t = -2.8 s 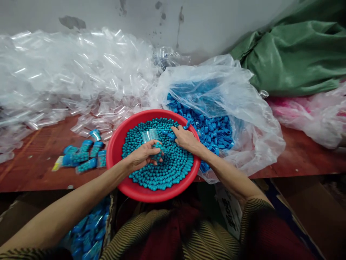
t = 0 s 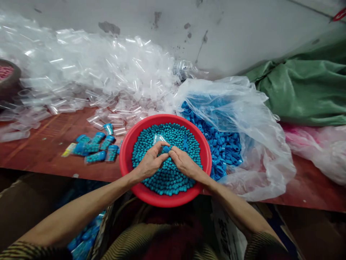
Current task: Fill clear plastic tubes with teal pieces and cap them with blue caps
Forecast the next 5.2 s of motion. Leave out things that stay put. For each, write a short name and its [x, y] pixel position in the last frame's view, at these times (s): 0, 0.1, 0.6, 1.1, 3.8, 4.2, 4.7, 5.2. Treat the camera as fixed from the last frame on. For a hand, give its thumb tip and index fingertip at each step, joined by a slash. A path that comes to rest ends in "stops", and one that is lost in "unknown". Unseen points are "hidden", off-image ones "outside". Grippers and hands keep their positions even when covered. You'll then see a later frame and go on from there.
clear plastic tube with teal pieces: [163, 154] [163, 154] [166, 152] [164, 156] [103, 133] stops
blue cap: [166, 149] [166, 149] [167, 148] [164, 149] [110, 129] stops
clear plastic tube with teal pieces: hidden hidden hidden hidden [170, 158] [170, 149] [169, 152] [169, 153]
blue cap: hidden hidden hidden hidden hidden [180, 147] [172, 145] [171, 148]
left hand: [169, 155]/[170, 148] [169, 153]/[168, 146] [170, 156]/[170, 143] [169, 153]/[168, 150] [182, 150]/[181, 149] [177, 152]/[174, 148] [177, 151]/[173, 147] [176, 152]/[173, 142]
right hand: [170, 152]/[171, 160] [170, 153]/[171, 154] [168, 158]/[166, 147] [159, 167]/[163, 149] [183, 154]/[183, 154] [183, 151]/[182, 145] [177, 150]/[171, 146] [177, 151]/[172, 148]

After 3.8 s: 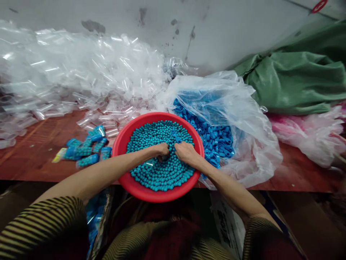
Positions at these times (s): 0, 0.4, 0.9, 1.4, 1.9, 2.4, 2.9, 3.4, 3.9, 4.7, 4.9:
clear plastic tube with teal pieces: [164, 155] [163, 147] [162, 150] [162, 150] [161, 153] [161, 150] [161, 151] [159, 153] [105, 147] [153, 156] [153, 156]
blue cap: hidden [173, 144] [165, 143] [164, 145] [163, 148] [164, 145] [161, 143] [158, 143] [109, 138] [151, 145] [151, 145]
left hand: [176, 147]/[176, 146] [170, 148]/[168, 145] [170, 148]/[166, 144] [167, 148]/[165, 139] [168, 150]/[166, 145] [166, 150]/[166, 142] [165, 147]/[165, 139] [163, 144]/[162, 141] [111, 139]/[108, 134] [156, 145]/[156, 144] [155, 146]/[154, 145]
right hand: [176, 151]/[177, 151] [176, 147]/[175, 142] [170, 146]/[163, 143] [170, 148]/[165, 145] [168, 152]/[164, 155] [169, 144]/[168, 132] [155, 161]/[160, 137] [151, 160]/[156, 138] [172, 147]/[168, 143] [149, 165]/[147, 141] [148, 165]/[147, 141]

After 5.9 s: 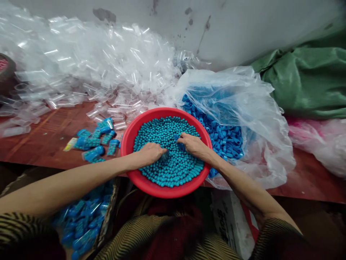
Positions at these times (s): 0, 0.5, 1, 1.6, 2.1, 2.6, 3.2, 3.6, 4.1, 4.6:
clear plastic tube with teal pieces: [164, 155] [164, 152] [166, 148] [163, 150] [167, 150] [169, 148] [172, 145] [168, 142] [165, 150] [169, 148]
blue cap: hidden hidden [177, 151] [179, 145] [179, 147] [179, 143] [180, 137] [183, 135] [180, 137] [185, 136]
left hand: [160, 153]/[164, 153] [165, 152]/[160, 147] [164, 150]/[166, 145] [163, 147]/[162, 142] [162, 154]/[163, 151] unknown
right hand: [181, 141]/[178, 143] [176, 144]/[177, 146] [180, 151]/[179, 152] [180, 148]/[180, 145] [181, 148]/[179, 147] [187, 144]/[185, 141] [181, 142]/[177, 135] [184, 139]/[180, 133] [183, 142]/[179, 136] [187, 140]/[185, 137]

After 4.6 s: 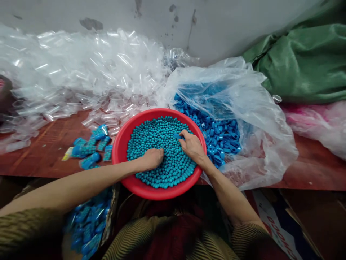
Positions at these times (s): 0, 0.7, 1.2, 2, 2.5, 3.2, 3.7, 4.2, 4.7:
clear plastic tube with teal pieces: [162, 149] [167, 145] [166, 144] [164, 146] [166, 145] [163, 149] [160, 143] [92, 140] hidden
blue cap: [178, 136] [176, 134] [170, 136] [166, 140] [167, 141] [162, 139] [162, 134] [94, 132] [104, 132]
left hand: [161, 156]/[163, 157] [171, 144]/[171, 143] [170, 142]/[171, 141] [168, 143]/[169, 138] [168, 146]/[169, 135] [167, 142]/[167, 139] [155, 129]/[164, 130] [98, 137]/[96, 128] [109, 134]/[102, 125]
right hand: [180, 139]/[178, 137] [178, 137]/[178, 135] [174, 140]/[172, 137] [171, 145]/[168, 144] [164, 151]/[165, 132] [157, 157]/[160, 129] [174, 135]/[174, 121] [169, 139]/[167, 136] [166, 143]/[164, 140]

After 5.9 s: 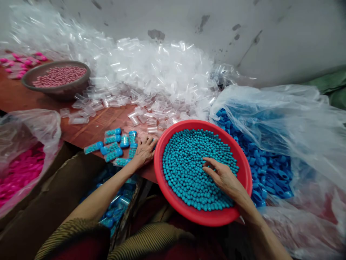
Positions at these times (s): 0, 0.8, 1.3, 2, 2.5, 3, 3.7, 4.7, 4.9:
bunch of filled tubes with blue caps: [117, 146] [107, 142] [82, 169] hidden hidden hidden hidden hidden hidden
handful of empty clear plastic tubes: hidden hidden hidden hidden [174, 112] [180, 111] [203, 112] [208, 140] [208, 140]
left hand: [156, 149]/[156, 139] [135, 134]/[126, 125] [115, 162]/[107, 158] [153, 137]/[142, 123] [159, 111]/[153, 110] [178, 103]/[182, 108] unknown
right hand: [205, 167]/[200, 159] [202, 169]/[200, 162] [202, 171]/[200, 163] [202, 169]/[199, 163] [207, 122]/[204, 121] [187, 109]/[189, 107] [206, 106]/[204, 107] [205, 196]/[200, 197] [205, 178]/[198, 181]

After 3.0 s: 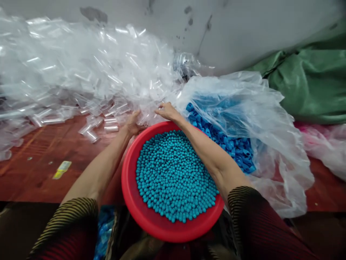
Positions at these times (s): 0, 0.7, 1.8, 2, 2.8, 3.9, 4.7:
handful of empty clear plastic tubes: [148, 114] [171, 116] [182, 149] stops
clear plastic tube: hidden hidden [165, 178] [165, 178] [175, 171] [170, 178] hidden
right hand: [155, 111]/[157, 108] [172, 108]/[171, 109] [190, 201]/[186, 204] [187, 182]/[181, 188] [180, 169]/[174, 163] [181, 168]/[179, 161] [176, 159]/[173, 158]

